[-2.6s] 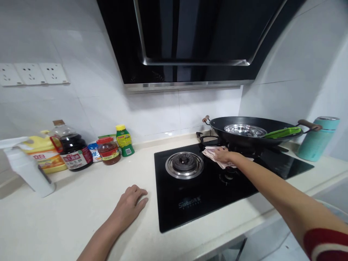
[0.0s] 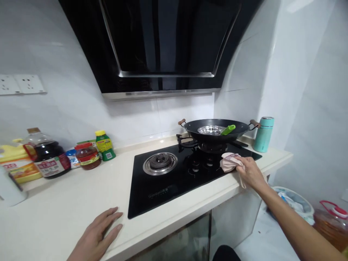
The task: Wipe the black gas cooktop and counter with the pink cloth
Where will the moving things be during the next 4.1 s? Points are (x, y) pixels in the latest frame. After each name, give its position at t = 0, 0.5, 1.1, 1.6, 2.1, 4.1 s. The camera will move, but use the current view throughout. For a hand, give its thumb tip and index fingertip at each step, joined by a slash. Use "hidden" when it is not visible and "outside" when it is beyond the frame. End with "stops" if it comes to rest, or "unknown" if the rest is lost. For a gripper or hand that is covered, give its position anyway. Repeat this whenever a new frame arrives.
pink cloth with purple pattern: (231, 163) (220, 158) (194, 193) (203, 187) (257, 163) (177, 186)
left hand: (119, 225)/(122, 215) (118, 225)/(121, 215) (120, 224)/(122, 214) (118, 222)/(121, 214) (120, 223)/(120, 215) (123, 217)/(125, 208)
right hand: (237, 165)/(232, 158) (210, 157)/(211, 153) (185, 202)/(183, 197) (200, 192)/(198, 189) (255, 160)/(251, 159) (170, 191)/(170, 183)

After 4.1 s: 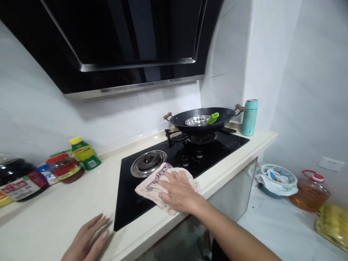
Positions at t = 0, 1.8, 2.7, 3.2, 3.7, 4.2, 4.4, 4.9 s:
pink cloth with purple pattern: (165, 187) outside (80, 224) (109, 173) (106, 205) (114, 227) (120, 199) (127, 159)
left hand: (106, 233)/(109, 221) outside (90, 210)/(87, 202) (118, 166)/(111, 165) (119, 193)/(114, 185) (126, 217)/(129, 201) (129, 188)/(127, 181) (140, 157)/(136, 155)
right hand: (157, 195)/(158, 185) (199, 172)/(199, 166) (201, 179)/(199, 170) unknown

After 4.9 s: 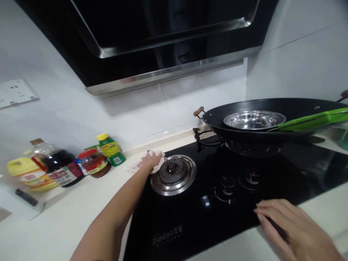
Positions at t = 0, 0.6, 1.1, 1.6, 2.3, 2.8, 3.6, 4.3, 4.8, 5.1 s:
pink cloth with purple pattern: (149, 161) (188, 152) (204, 173) (183, 211) (141, 217) (192, 201) (222, 240) outside outside outside
left hand: (162, 160)/(159, 156) (201, 152)/(196, 147) (221, 175)/(213, 164) (204, 223)/(200, 196) (157, 212)/(153, 194) (211, 200)/(205, 183) outside/(245, 214) outside outside outside
right hand: (260, 224)/(255, 215) (261, 218)/(256, 213) (264, 217)/(256, 214) (264, 220)/(257, 216) (263, 220)/(257, 219) (263, 217)/(257, 218) (278, 221)/(263, 208) (274, 217)/(262, 209) (268, 225)/(265, 214) (267, 222)/(264, 212)

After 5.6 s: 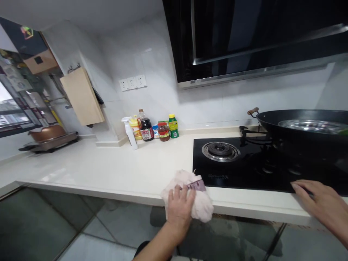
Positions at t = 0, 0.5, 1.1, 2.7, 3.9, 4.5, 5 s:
pink cloth with purple pattern: (188, 194) (224, 190) (197, 190) (323, 171) hidden (279, 165) (251, 148)
left hand: (188, 205)/(193, 191) (232, 221)/(234, 199) (183, 172)/(183, 169) (188, 180)/(186, 175) stops
right hand: (294, 188)/(293, 187) (217, 215)/(214, 188) (187, 198)/(183, 188) (309, 157)/(308, 150) unknown

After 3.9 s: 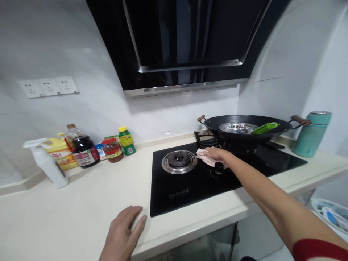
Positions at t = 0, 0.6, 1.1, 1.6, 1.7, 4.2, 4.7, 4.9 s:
pink cloth with purple pattern: hidden (227, 168) (206, 156) (194, 167) (181, 181) hidden (244, 183) (214, 189)

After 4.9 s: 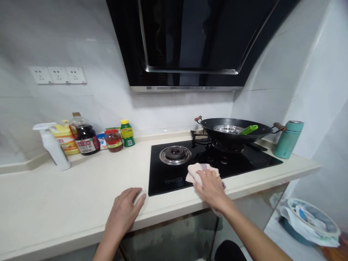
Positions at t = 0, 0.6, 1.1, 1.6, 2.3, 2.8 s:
pink cloth with purple pattern: (203, 177) (180, 182) (183, 176) (199, 154) (174, 150) (157, 147)
left hand: (143, 196)/(142, 191) (141, 195)/(141, 191) (144, 200)/(145, 192) (152, 187)/(156, 182) (154, 188)/(157, 178) (158, 189)/(158, 182)
right hand: (197, 183)/(197, 175) (189, 164)/(185, 161) (181, 171)/(182, 166) (197, 151)/(198, 148) unknown

